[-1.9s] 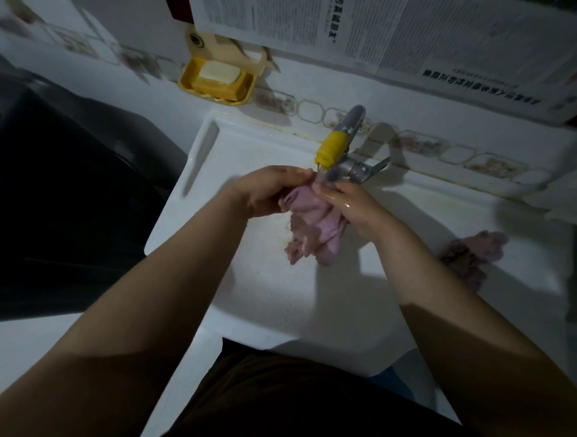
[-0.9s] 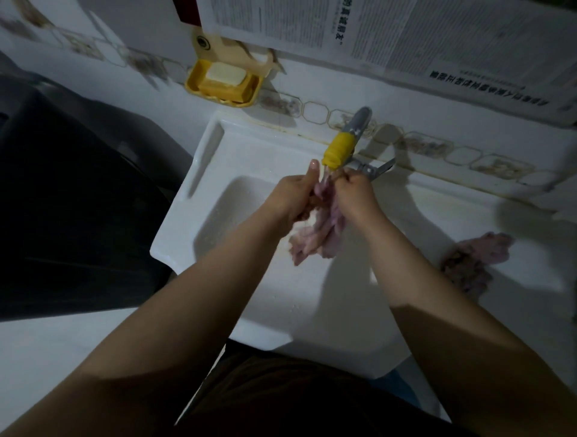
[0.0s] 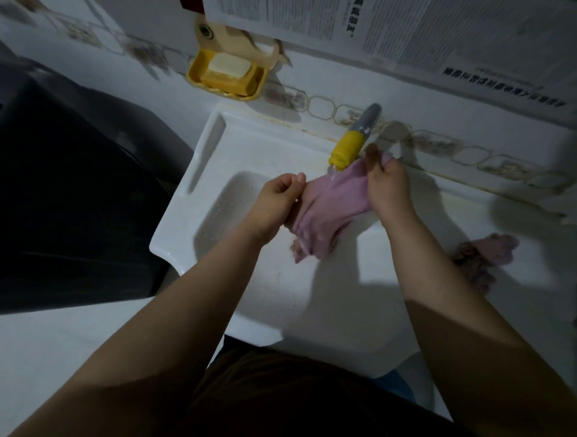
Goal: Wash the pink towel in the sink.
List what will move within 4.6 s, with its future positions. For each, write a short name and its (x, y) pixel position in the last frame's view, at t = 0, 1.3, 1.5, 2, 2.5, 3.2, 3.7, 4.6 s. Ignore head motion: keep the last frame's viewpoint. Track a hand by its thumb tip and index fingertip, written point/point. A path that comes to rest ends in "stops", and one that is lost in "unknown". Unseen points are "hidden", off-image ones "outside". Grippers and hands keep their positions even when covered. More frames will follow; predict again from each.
wet pink towel: (330, 205) (320, 210) (326, 209) (332, 228) (322, 216) (339, 208) (317, 241) (339, 214)
left hand: (305, 175)/(302, 200) (318, 172)/(313, 187) (319, 183)/(311, 207) (335, 171)/(346, 185) (330, 173)/(336, 185) (320, 182)/(317, 203) (321, 176)/(333, 189) (318, 154)/(331, 195)
right hand: (366, 147)/(356, 160) (336, 176)/(331, 182) (344, 162)/(336, 162) (338, 153)/(332, 173) (329, 160)/(327, 173) (352, 169)/(345, 169) (321, 162)/(315, 185) (341, 172)/(337, 177)

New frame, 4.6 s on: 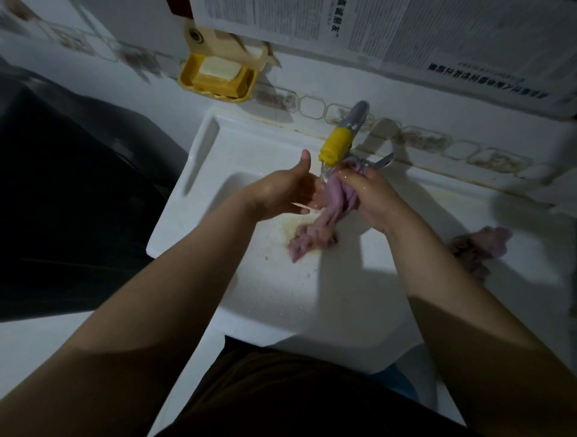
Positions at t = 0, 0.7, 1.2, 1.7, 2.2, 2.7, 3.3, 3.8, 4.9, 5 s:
wet pink towel: (332, 210) (324, 201) (330, 202) (326, 236) (325, 234) (322, 204) (328, 223) (321, 220) (312, 205) (319, 207)
left hand: (308, 152)/(323, 192) (295, 195)/(300, 197) (298, 172)/(312, 184) (296, 178)/(329, 189) (294, 178)/(325, 188) (290, 196)/(300, 190) (317, 175)/(331, 190) (320, 174)/(333, 185) (309, 134)/(315, 142) (327, 152)/(320, 163)
right hand: (332, 169)/(329, 174) (335, 162)/(327, 160) (367, 155)/(356, 168) (328, 169)/(323, 179) (324, 164)/(321, 176) (334, 149)/(326, 162) (318, 159)/(317, 180) (322, 161)/(319, 180) (320, 205)/(338, 203) (328, 186)/(336, 197)

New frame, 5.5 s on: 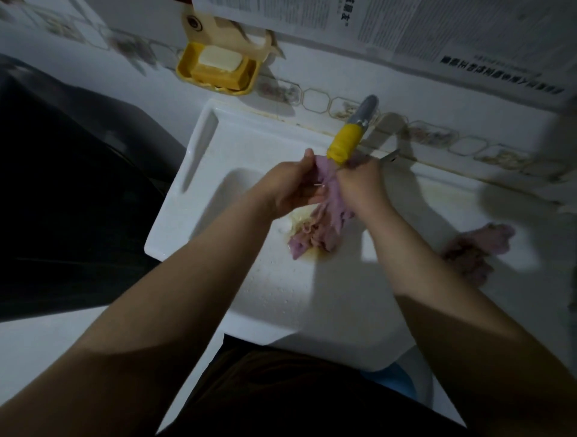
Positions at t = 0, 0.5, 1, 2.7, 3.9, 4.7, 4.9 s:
wet pink towel: (328, 212) (320, 212) (318, 216) (302, 227) (322, 220) (295, 228) (273, 251)
left hand: (315, 152)/(329, 174) (305, 163)/(314, 184) (320, 131)/(324, 163) (296, 199)/(294, 205) (327, 161)/(336, 174) (287, 202)/(282, 211) (278, 234)/(259, 240)
right hand: (331, 160)/(327, 169) (326, 156)/(327, 166) (305, 176)/(298, 181) (319, 209)/(328, 216) (330, 149)/(325, 169) (312, 215)/(310, 217) (292, 243)/(301, 228)

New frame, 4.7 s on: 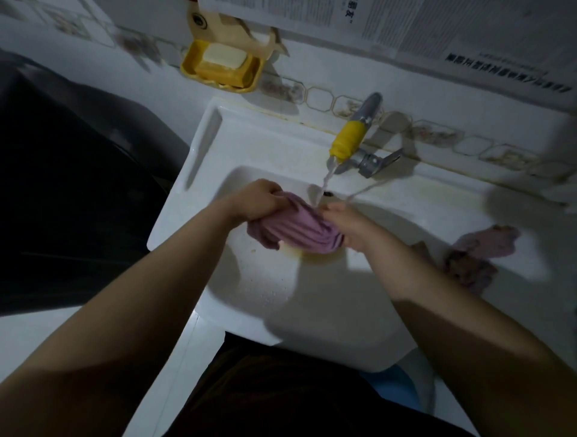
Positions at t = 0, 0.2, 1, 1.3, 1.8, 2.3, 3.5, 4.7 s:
wet pink towel: (298, 226) (275, 249) (280, 256) (284, 233) (309, 216) (321, 225) (337, 194) (309, 239)
left hand: (290, 200)/(285, 208) (280, 232)/(261, 238) (281, 240)/(278, 241) (275, 201)/(278, 217) (306, 172)/(317, 189) (330, 162)/(336, 173) (306, 182)/(299, 221) (305, 179)/(321, 183)
right hand: (315, 214)/(313, 215) (294, 242)/(304, 227) (304, 241)/(303, 242) (310, 199)/(304, 229) (308, 168)/(308, 195) (332, 158)/(330, 181) (345, 165)/(336, 167) (321, 235)/(305, 239)

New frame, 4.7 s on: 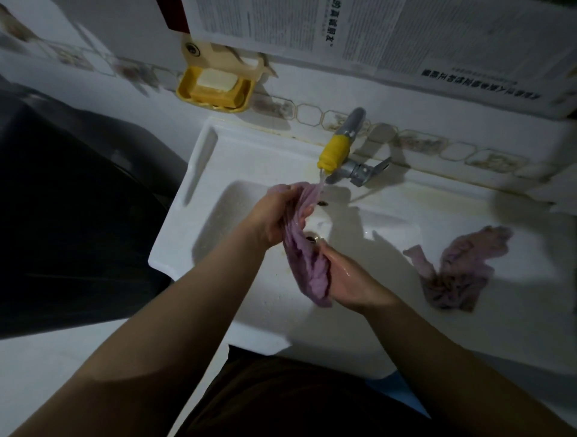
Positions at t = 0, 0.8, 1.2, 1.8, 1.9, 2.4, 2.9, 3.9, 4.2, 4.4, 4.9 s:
wet pink towel: (304, 248) (292, 217) (306, 213) (308, 241) (321, 248) (303, 217) (293, 216) (300, 227) (315, 240) (308, 243) (297, 210)
left hand: (298, 191)/(313, 194) (280, 195)/(279, 207) (278, 192)/(281, 204) (309, 181)/(308, 188) (312, 187)/(317, 198) (302, 196)/(309, 215) (261, 190)/(262, 203) (287, 185)/(299, 195) (309, 183)/(314, 192) (313, 188)/(320, 197) (290, 179)/(290, 191)
right hand: (315, 244)/(300, 249) (314, 225)/(316, 219) (336, 212)/(330, 213) (300, 175)/(296, 195) (308, 175)/(304, 192) (328, 177)/(329, 190) (335, 215)/(331, 206) (286, 184)/(298, 204) (307, 170)/(303, 191) (314, 171)/(307, 189) (328, 203)/(322, 206)

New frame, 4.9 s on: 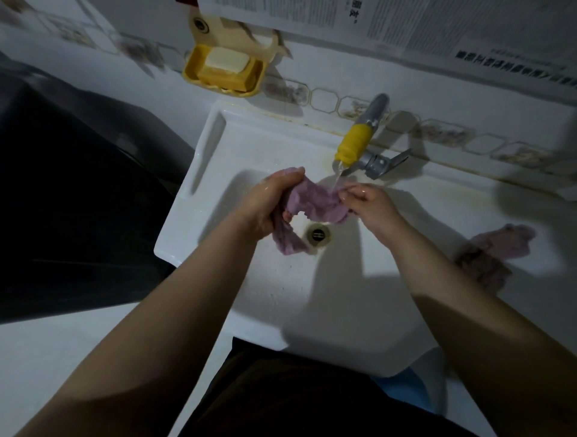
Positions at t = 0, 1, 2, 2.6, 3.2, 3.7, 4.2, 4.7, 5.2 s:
wet pink towel: (309, 204) (322, 239) (324, 199) (325, 200) (307, 200) (329, 225) (321, 224) (313, 235) (324, 209)
left hand: (303, 171)/(303, 183) (310, 165)/(314, 172) (312, 200)/(308, 198) (309, 208)/(309, 204) (296, 180)/(302, 189) (321, 184)/(332, 199) (325, 178)/(331, 196) (293, 163)/(324, 180) (313, 168)/(330, 200)
right hand: (341, 196)/(334, 199) (320, 163)/(312, 189) (335, 177)/(329, 185) (340, 174)/(340, 174) (316, 166)/(332, 192) (328, 164)/(325, 182) (329, 170)/(322, 186) (303, 214)/(310, 227) (325, 205)/(337, 178)

